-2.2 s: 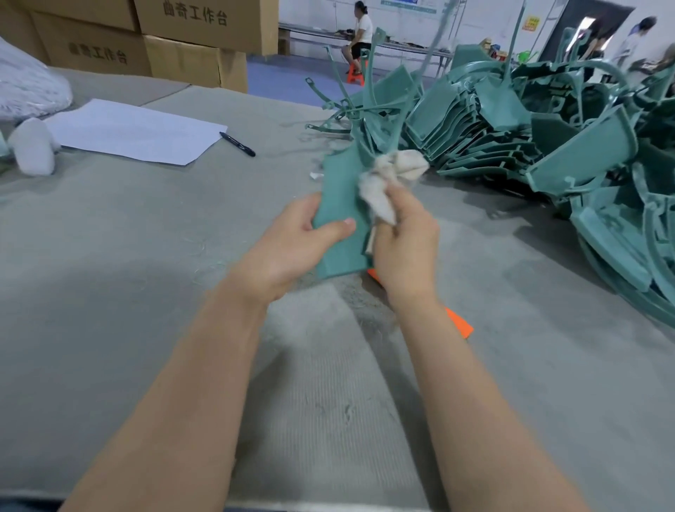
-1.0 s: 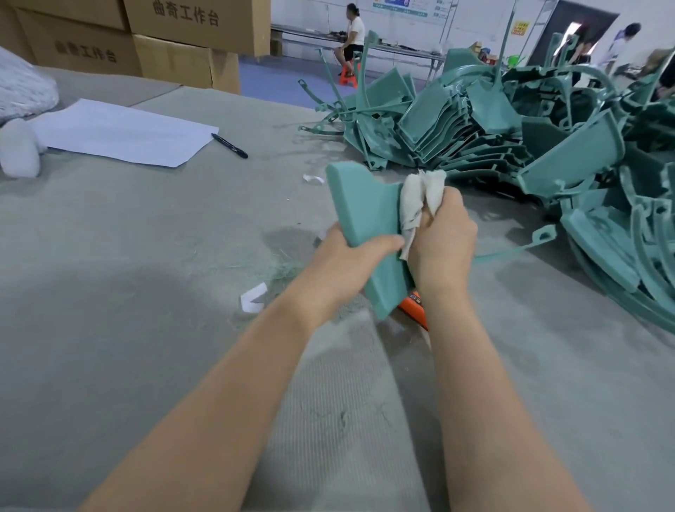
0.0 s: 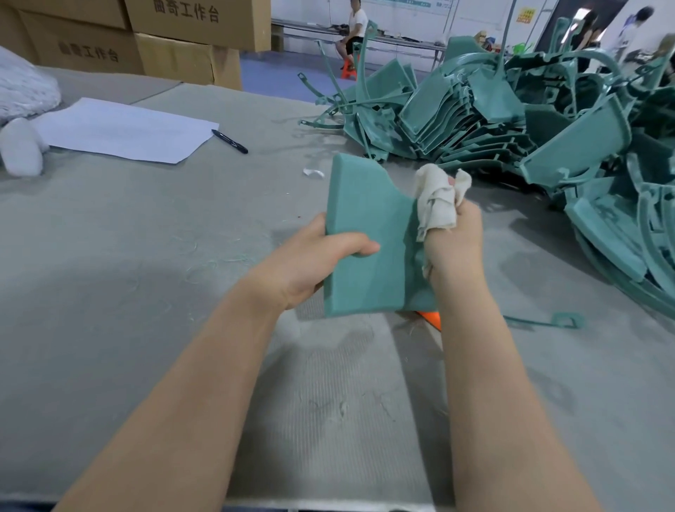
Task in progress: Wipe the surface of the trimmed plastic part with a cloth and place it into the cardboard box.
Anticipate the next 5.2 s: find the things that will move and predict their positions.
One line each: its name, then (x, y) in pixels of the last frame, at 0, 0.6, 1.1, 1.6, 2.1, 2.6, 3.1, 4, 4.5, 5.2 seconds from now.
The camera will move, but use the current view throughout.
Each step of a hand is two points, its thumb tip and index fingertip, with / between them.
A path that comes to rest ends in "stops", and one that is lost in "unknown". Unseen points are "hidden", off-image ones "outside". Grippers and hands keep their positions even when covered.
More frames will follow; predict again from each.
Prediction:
green plastic part with thin arm: (374, 230) (352, 219) (370, 215) (353, 221) (341, 227) (338, 224) (338, 275) (396, 214) (399, 213) (327, 207)
white cloth rag: (438, 197) (384, 166) (457, 157) (414, 147) (364, 172) (361, 183) (340, 177) (323, 176) (323, 173) (354, 173)
left hand: (375, 251)/(385, 228) (363, 242)/(371, 219) (381, 231)/(383, 210) (371, 239)/(375, 211) (368, 243)/(392, 223) (360, 242)/(374, 223) (360, 227)/(384, 208) (345, 221)/(345, 192) (344, 220)/(356, 195) (352, 230)/(364, 205)
right hand: (432, 179)/(419, 199) (384, 190)/(368, 184) (486, 152)/(468, 149) (420, 138)/(435, 124) (368, 184)/(355, 178) (370, 205)/(357, 171) (338, 196)/(329, 165) (314, 204)/(299, 175) (315, 196)/(301, 170) (353, 184)/(341, 171)

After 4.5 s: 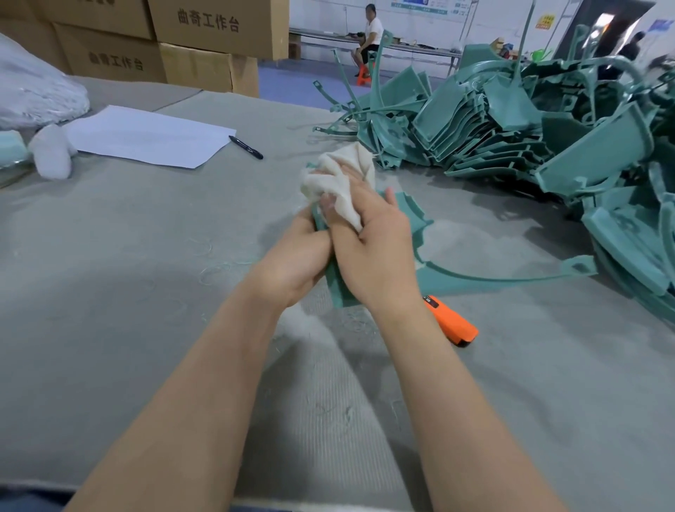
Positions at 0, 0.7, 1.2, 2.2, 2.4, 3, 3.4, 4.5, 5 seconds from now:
green plastic part with thin arm: (409, 220) (339, 213) (367, 194) (264, 153) (299, 193) (351, 208) (353, 216) (322, 243) (316, 241)
white cloth rag: (335, 179) (366, 179) (322, 191) (283, 198) (362, 195) (441, 205) (460, 220) (478, 235) (482, 239)
left hand: (355, 226)/(367, 201) (363, 236)/(375, 212) (322, 229)/(336, 200) (228, 150)/(296, 158) (269, 163)/(317, 163) (331, 209)/(339, 192) (335, 216)/(346, 199) (298, 232)/(311, 222) (292, 230)/(305, 221)
right hand: (326, 202)/(314, 177) (364, 190)/(352, 178) (315, 208)/(301, 223) (284, 231)/(268, 202) (356, 220)/(346, 191) (433, 200)/(435, 192) (472, 196)/(456, 199) (488, 218)/(485, 222) unknown

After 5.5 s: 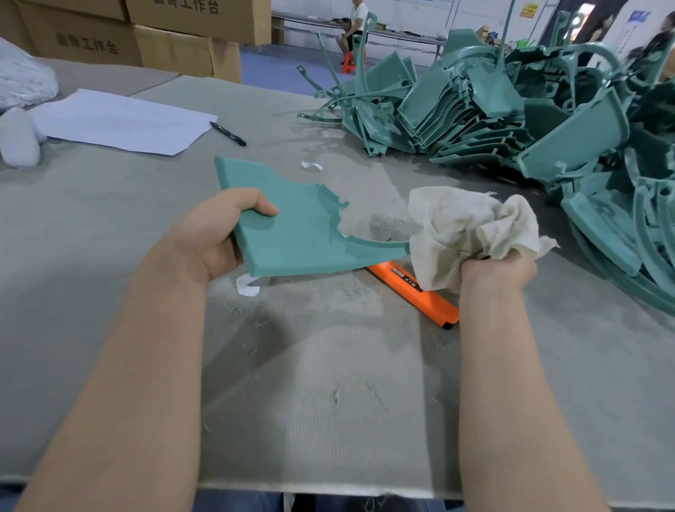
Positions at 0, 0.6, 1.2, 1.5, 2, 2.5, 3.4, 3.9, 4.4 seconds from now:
green plastic part with thin arm: (295, 224) (293, 219) (308, 226) (302, 225) (292, 221) (287, 218) (282, 215) stops
white cloth rag: (469, 227) (461, 200) (465, 203) (444, 208) (439, 201) (434, 202) (424, 217) stops
left hand: (272, 214)/(284, 202) (269, 209)/(281, 196) (286, 217)/(297, 203) (278, 215)/(289, 204) (269, 212)/(279, 202) (267, 209)/(276, 200) (263, 193)/(270, 192) (259, 189)/(266, 187) (258, 186)/(265, 188)
right hand: (513, 237)/(506, 220) (478, 203)/(479, 191) (508, 184)/(480, 196) (478, 184)/(479, 171) (468, 191)/(453, 187) (465, 198)/(461, 191) (460, 194)/(454, 186) (449, 196)/(449, 190) (458, 193)/(453, 189)

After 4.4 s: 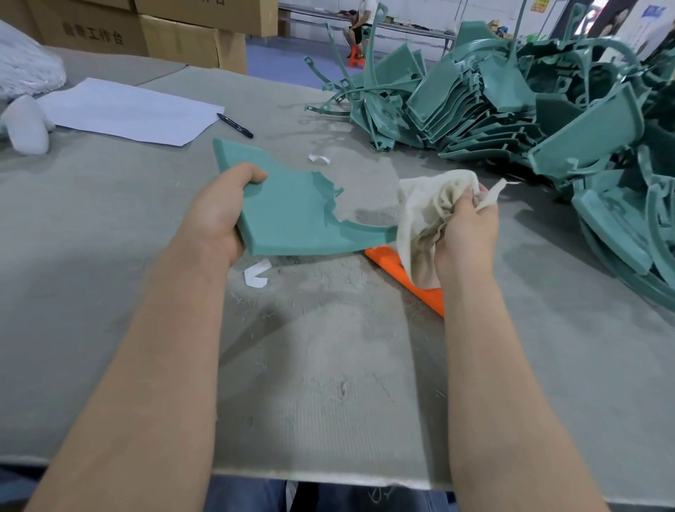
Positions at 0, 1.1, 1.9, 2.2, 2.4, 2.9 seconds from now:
green plastic part with thin arm: (289, 207) (294, 211) (306, 191) (296, 192) (288, 172) (313, 123)
white cloth rag: (432, 213) (453, 212) (453, 186) (512, 183) (472, 202) (338, 202)
left hand: (267, 178)/(274, 179) (267, 167)/(275, 175) (272, 148)/(285, 150) (260, 153)/(269, 158) (248, 142)/(258, 138) (290, 126)/(304, 116)
right hand: (468, 188)/(463, 184) (496, 187)/(468, 196) (434, 183)/(453, 176) (509, 197)/(512, 194) (469, 194)/(470, 183) (327, 181)/(313, 196)

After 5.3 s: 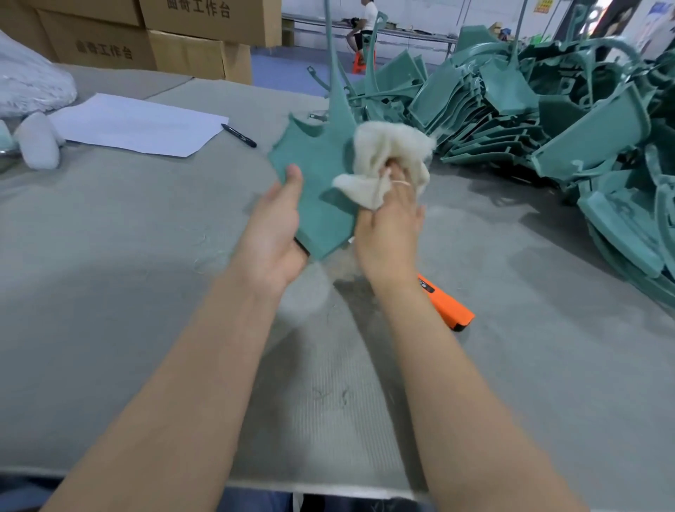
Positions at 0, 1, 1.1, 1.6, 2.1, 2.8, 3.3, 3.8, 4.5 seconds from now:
green plastic part with thin arm: (322, 179) (334, 181) (318, 164) (339, 171) (309, 161) (332, 186) (291, 161) (322, 179) (314, 164)
white cloth rag: (385, 158) (432, 182) (456, 193) (418, 187) (357, 220) (412, 173) (326, 219) (393, 181) (356, 197)
left hand: (293, 167)/(320, 168) (317, 177)/(328, 168) (304, 170)/(314, 162) (329, 178)/(336, 170) (303, 172)/(314, 166) (327, 188)/(329, 181) (281, 170)/(281, 161) (311, 184)/(311, 180) (308, 174)/(315, 171)
right hand: (367, 202)/(376, 165) (416, 179)/(403, 178) (433, 198)/(438, 179) (399, 180)/(391, 171) (363, 170)/(333, 190) (402, 171)/(382, 165) (324, 196)/(305, 205) (374, 180)/(363, 171) (344, 189)/(336, 178)

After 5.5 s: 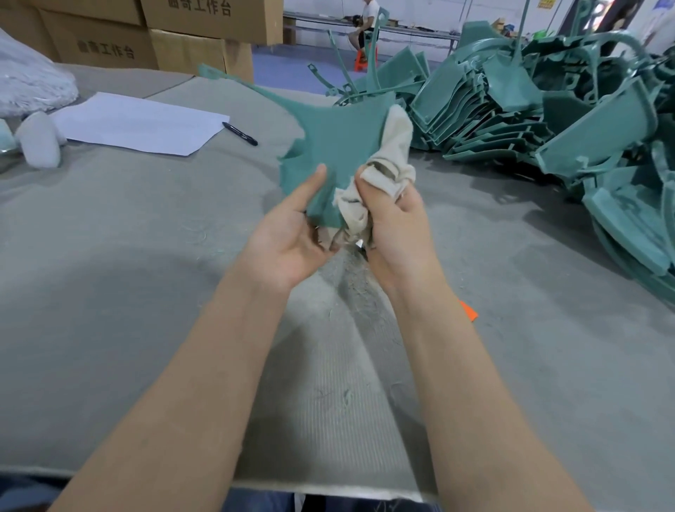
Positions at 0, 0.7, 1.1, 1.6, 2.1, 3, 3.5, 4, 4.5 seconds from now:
green plastic part with thin arm: (335, 146) (300, 148) (311, 160) (303, 158) (327, 163) (321, 159) (334, 169) (320, 154) (317, 157)
white cloth rag: (374, 179) (336, 183) (339, 196) (337, 194) (373, 201) (360, 218) (369, 218) (338, 222) (332, 226)
left hand: (327, 171)/(352, 173) (290, 173)/(318, 178) (296, 183)/(323, 193) (286, 179)/(305, 191) (309, 183)/(325, 194) (296, 173)/(309, 185) (312, 179)/(325, 186) (299, 169)/(315, 178) (292, 177)/(310, 183)
right hand: (350, 180)/(349, 170) (309, 194)/(310, 184) (322, 197)/(313, 201) (321, 200)/(322, 201) (368, 189)/(362, 185) (350, 193)/(358, 203) (377, 169)/(356, 194) (341, 181)/(336, 188) (329, 189)/(333, 199)

